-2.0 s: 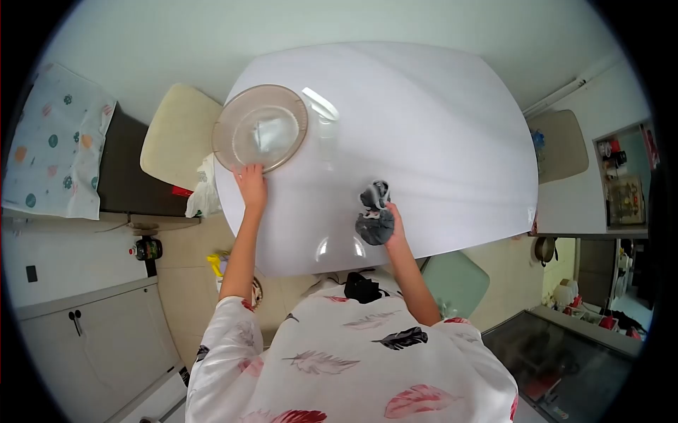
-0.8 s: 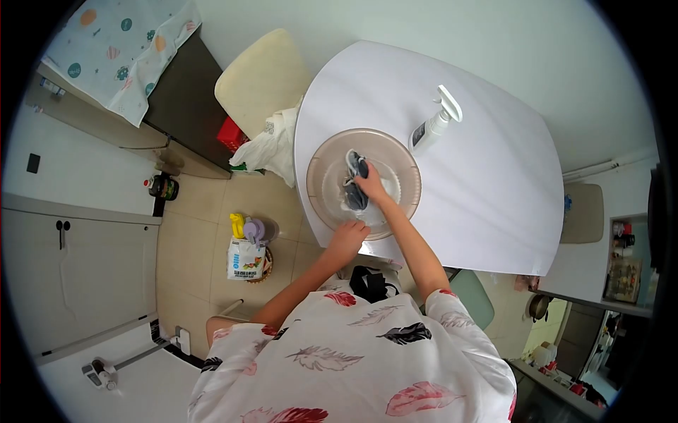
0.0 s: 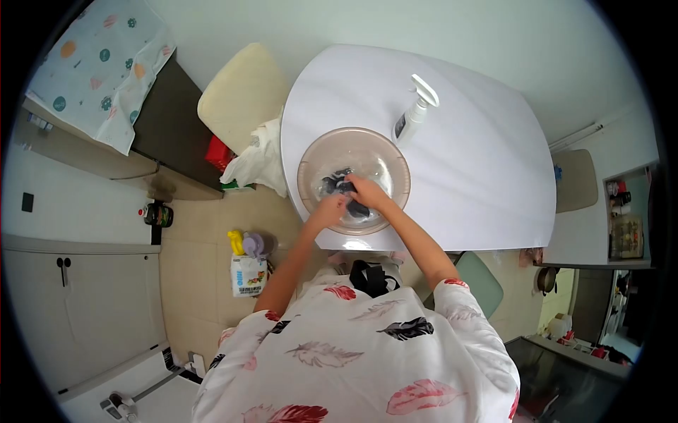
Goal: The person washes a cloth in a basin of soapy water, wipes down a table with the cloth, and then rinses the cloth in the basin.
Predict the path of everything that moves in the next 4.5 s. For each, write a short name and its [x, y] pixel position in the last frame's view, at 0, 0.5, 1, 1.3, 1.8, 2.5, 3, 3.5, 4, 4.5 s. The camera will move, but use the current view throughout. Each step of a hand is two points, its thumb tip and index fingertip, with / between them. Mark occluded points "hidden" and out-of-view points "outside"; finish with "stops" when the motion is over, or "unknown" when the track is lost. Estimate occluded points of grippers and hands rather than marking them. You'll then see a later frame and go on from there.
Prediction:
dark gray cloth with light trim: [345, 192] [359, 170] [361, 156] [351, 181] [351, 186] [364, 171] [379, 153] [379, 147] [361, 169] [353, 179]
left hand: [345, 206]/[347, 201] [351, 165]/[352, 147] [343, 148]/[342, 143] [335, 174]/[331, 168] [336, 196]/[332, 186] [331, 185]/[331, 174] [343, 184]/[339, 176] [319, 154]/[324, 149] [334, 157]/[335, 148] [344, 177]/[343, 165]
right hand: [349, 194]/[347, 182] [368, 156]/[368, 146] [387, 128]/[394, 122] [371, 166]/[375, 158] [366, 179]/[367, 176] [393, 148]/[389, 143] [406, 107]/[395, 107] [425, 104]/[414, 99] [383, 133]/[382, 132] [355, 178]/[355, 170]

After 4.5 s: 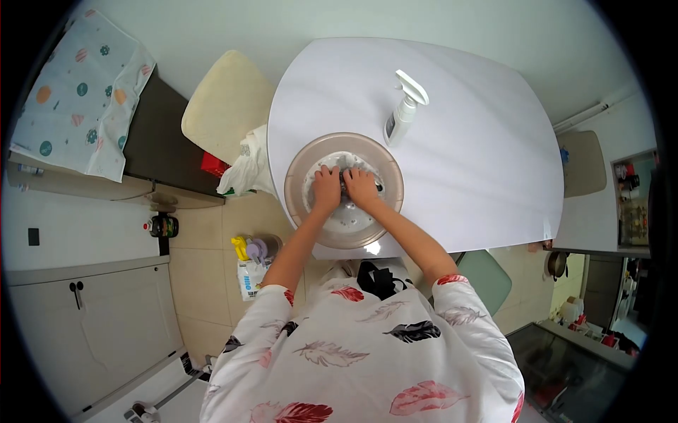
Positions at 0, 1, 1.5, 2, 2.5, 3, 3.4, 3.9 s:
dark gray cloth with light trim: [345, 184] [348, 182] [349, 170] [347, 182] [341, 181] [340, 187] [339, 177] [340, 178]
left hand: [336, 183]/[334, 171] [336, 175]/[333, 174] [332, 163]/[333, 154] [330, 172]/[332, 167] [340, 179]/[336, 171] [335, 168]/[333, 175] [335, 174]/[327, 166] [325, 189]/[329, 182]
right hand: [348, 183]/[347, 174] [351, 172]/[353, 167] [364, 146]/[360, 139] [354, 168]/[351, 160] [345, 185]/[345, 172] [341, 178]/[345, 179] [344, 170]/[348, 163] [345, 153]/[344, 151]

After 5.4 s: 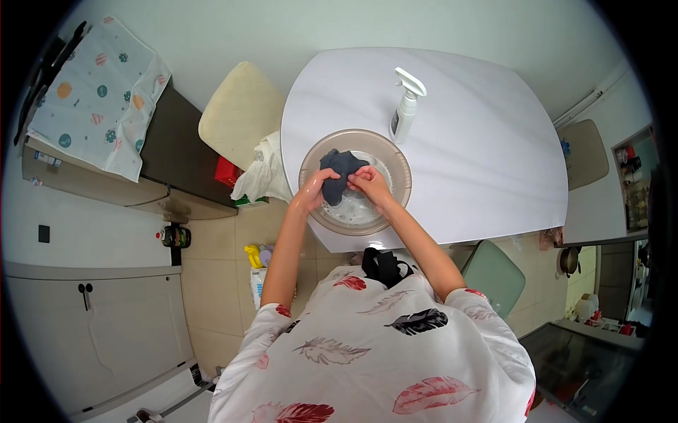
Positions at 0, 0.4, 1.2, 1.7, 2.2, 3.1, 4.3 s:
dark gray cloth with light trim: [339, 173] [336, 172] [349, 178] [351, 180] [347, 174] [353, 164] [350, 174]
left hand: [334, 174]/[344, 171] [328, 175]/[337, 167] [328, 168]/[316, 175] [350, 171]/[346, 166] [349, 170]/[341, 167] [323, 159]/[316, 150] [336, 171]/[337, 149]
right hand: [350, 177]/[357, 173] [364, 183]/[365, 179] [371, 155]/[379, 154] [353, 172]/[355, 166] [352, 174]/[354, 172] [375, 149]/[382, 147] [374, 160]/[363, 166]

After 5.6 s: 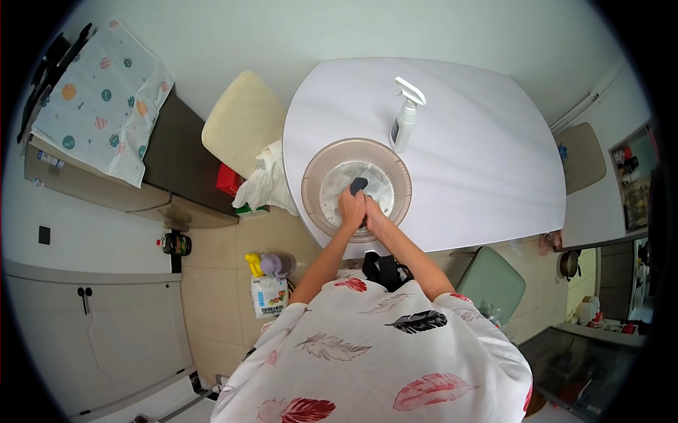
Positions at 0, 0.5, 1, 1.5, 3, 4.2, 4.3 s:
dark gray cloth with light trim: [358, 187] [360, 192] [351, 203] [350, 204] [373, 198] [423, 170] [433, 170]
left hand: [359, 189]/[358, 183] [354, 191]/[340, 174] [340, 183]/[358, 182] [342, 190]/[353, 190] [379, 186]/[376, 194] [383, 149]/[398, 156] [403, 149]/[413, 157]
right hand: [360, 189]/[350, 194] [372, 177]/[372, 182] [342, 208]/[351, 197] [343, 202]/[351, 203] [373, 185]/[361, 189] [469, 151]/[447, 147] [474, 147]/[456, 151]

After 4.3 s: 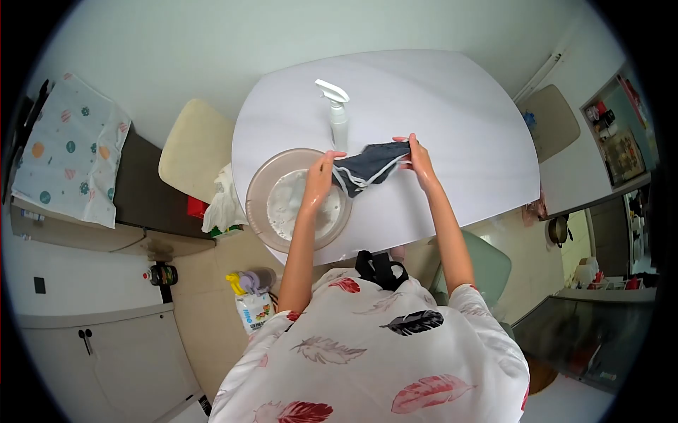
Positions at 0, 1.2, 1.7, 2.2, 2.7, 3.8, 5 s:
dark gray cloth with light trim: [369, 166] [406, 182] [384, 135] [417, 189] [375, 113] [364, 148] [367, 117]
white spray bottle: [337, 117] [337, 117] [337, 117] [337, 117] [337, 117] [326, 111] [305, 95]
left hand: [328, 152]/[343, 157] [367, 212]/[357, 197] [368, 207]/[355, 192] [368, 210]/[356, 195] stops
right hand: [411, 133]/[394, 141] [382, 205]/[375, 183] [362, 143]/[359, 124] [405, 213]/[399, 191] [356, 116]/[357, 100] [348, 168]/[339, 149] [348, 126]/[347, 109]

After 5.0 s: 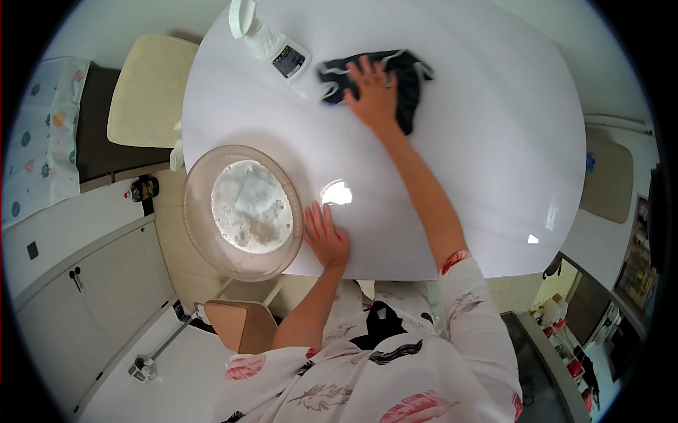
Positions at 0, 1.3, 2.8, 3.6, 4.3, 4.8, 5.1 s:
dark gray cloth with light trim: [379, 85] [431, 238] [453, 232] [444, 249] stops
green padded chair: [428, 323] [428, 323] [428, 323] [428, 323] [428, 323] [418, 339] [418, 343]
left hand: [336, 228]/[325, 205] [341, 222]/[327, 203] [399, 196]/[396, 171] [401, 200]/[406, 180] [438, 318]/[438, 323] [422, 305]/[420, 306] [419, 307]/[417, 307]
right hand: [346, 91]/[350, 64] [417, 239]/[442, 226] [429, 240]/[452, 227] [422, 256]/[445, 248] [413, 361]/[414, 349] [398, 374]/[394, 363] [405, 382]/[403, 370]

